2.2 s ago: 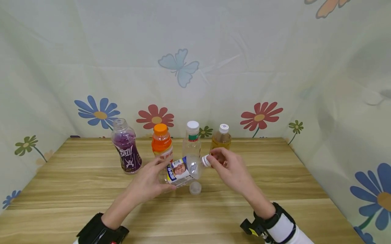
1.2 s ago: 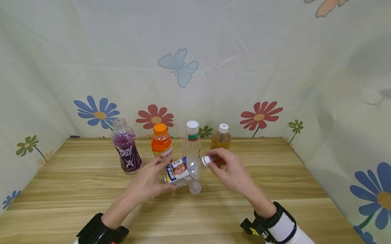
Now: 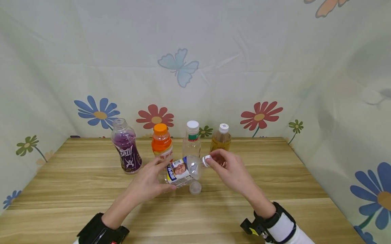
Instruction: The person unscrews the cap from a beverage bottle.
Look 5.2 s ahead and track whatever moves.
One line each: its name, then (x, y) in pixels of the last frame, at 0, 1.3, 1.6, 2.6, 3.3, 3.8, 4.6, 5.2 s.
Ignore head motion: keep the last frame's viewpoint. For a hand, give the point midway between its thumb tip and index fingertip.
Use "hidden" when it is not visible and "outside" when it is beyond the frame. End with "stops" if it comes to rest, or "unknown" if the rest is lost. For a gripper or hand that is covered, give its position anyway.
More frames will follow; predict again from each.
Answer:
small white bottle cap: (207, 161) (208, 162) (208, 161) (209, 162) (215, 158) (213, 172) (207, 187) (206, 188)
right hand: (209, 157) (210, 162) (209, 159) (210, 162) (216, 158) (212, 171) (209, 186) (207, 182)

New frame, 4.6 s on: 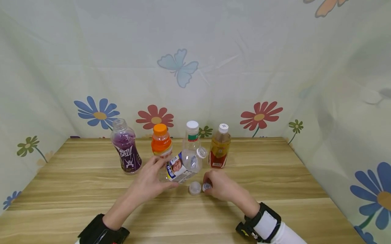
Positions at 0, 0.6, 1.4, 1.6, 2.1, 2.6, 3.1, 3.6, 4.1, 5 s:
clear water bottle with blue and white portrait label: (182, 167) (182, 167) (188, 166) (188, 166) (190, 167) (199, 161) (219, 153) (235, 151) (245, 149) (245, 148)
left hand: (179, 169) (179, 169) (185, 172) (186, 173) (187, 172) (182, 163) (173, 159) (167, 154) (165, 147) (163, 145)
right hand: (208, 186) (206, 182) (198, 163) (198, 162) (198, 162) (208, 155) (226, 146) (241, 141) (250, 139) (250, 138)

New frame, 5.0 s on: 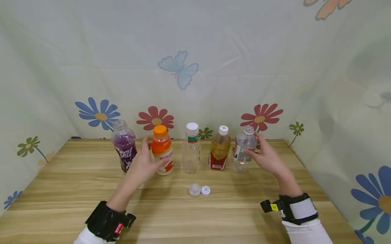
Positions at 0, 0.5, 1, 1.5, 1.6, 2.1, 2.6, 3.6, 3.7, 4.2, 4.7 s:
orange and white labeled drink bottle: (162, 152) (162, 152) (161, 152) (165, 158) (166, 159) (174, 163) (183, 173) stops
orange bottle cap: (160, 130) (160, 130) (161, 130) (172, 138) (175, 140) (189, 152) (204, 164) (209, 162) (209, 162) (206, 162) (206, 162)
left hand: (163, 146) (165, 145) (165, 146) (170, 154) (171, 156) (178, 165) (186, 174) (184, 172) stops
right hand: (250, 140) (251, 139) (255, 135) (245, 136) (240, 138) (220, 153) (205, 162) stops

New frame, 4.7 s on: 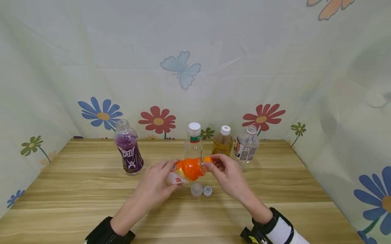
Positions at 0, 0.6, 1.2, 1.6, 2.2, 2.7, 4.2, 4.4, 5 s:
right hand: (209, 160) (209, 162) (209, 161) (212, 164) (214, 168) (214, 169) (209, 161) stops

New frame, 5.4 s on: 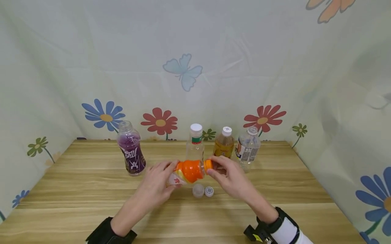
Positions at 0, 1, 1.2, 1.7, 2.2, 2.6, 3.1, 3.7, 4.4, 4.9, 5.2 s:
orange bottle cap: (208, 165) (210, 166) (209, 166) (208, 165) (210, 166) (210, 164) (209, 164) (210, 162) (210, 164) (211, 164) (206, 179)

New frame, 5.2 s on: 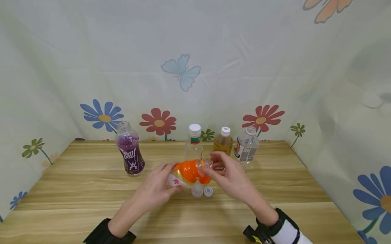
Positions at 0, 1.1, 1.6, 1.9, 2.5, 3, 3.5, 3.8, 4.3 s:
orange and white labeled drink bottle: (187, 173) (183, 170) (183, 170) (182, 169) (175, 161) (170, 157) (164, 160) (162, 158) (163, 154)
orange bottle cap: (205, 179) (193, 241) (194, 238) (195, 223) (211, 190) (221, 184) (221, 188) stops
left hand: (184, 175) (180, 173) (180, 173) (179, 172) (175, 166) (171, 162) (167, 161) (169, 159) (168, 154)
right hand: (209, 161) (194, 232) (191, 241) (194, 224) (211, 190) (221, 184) (223, 188) (221, 187) (210, 168)

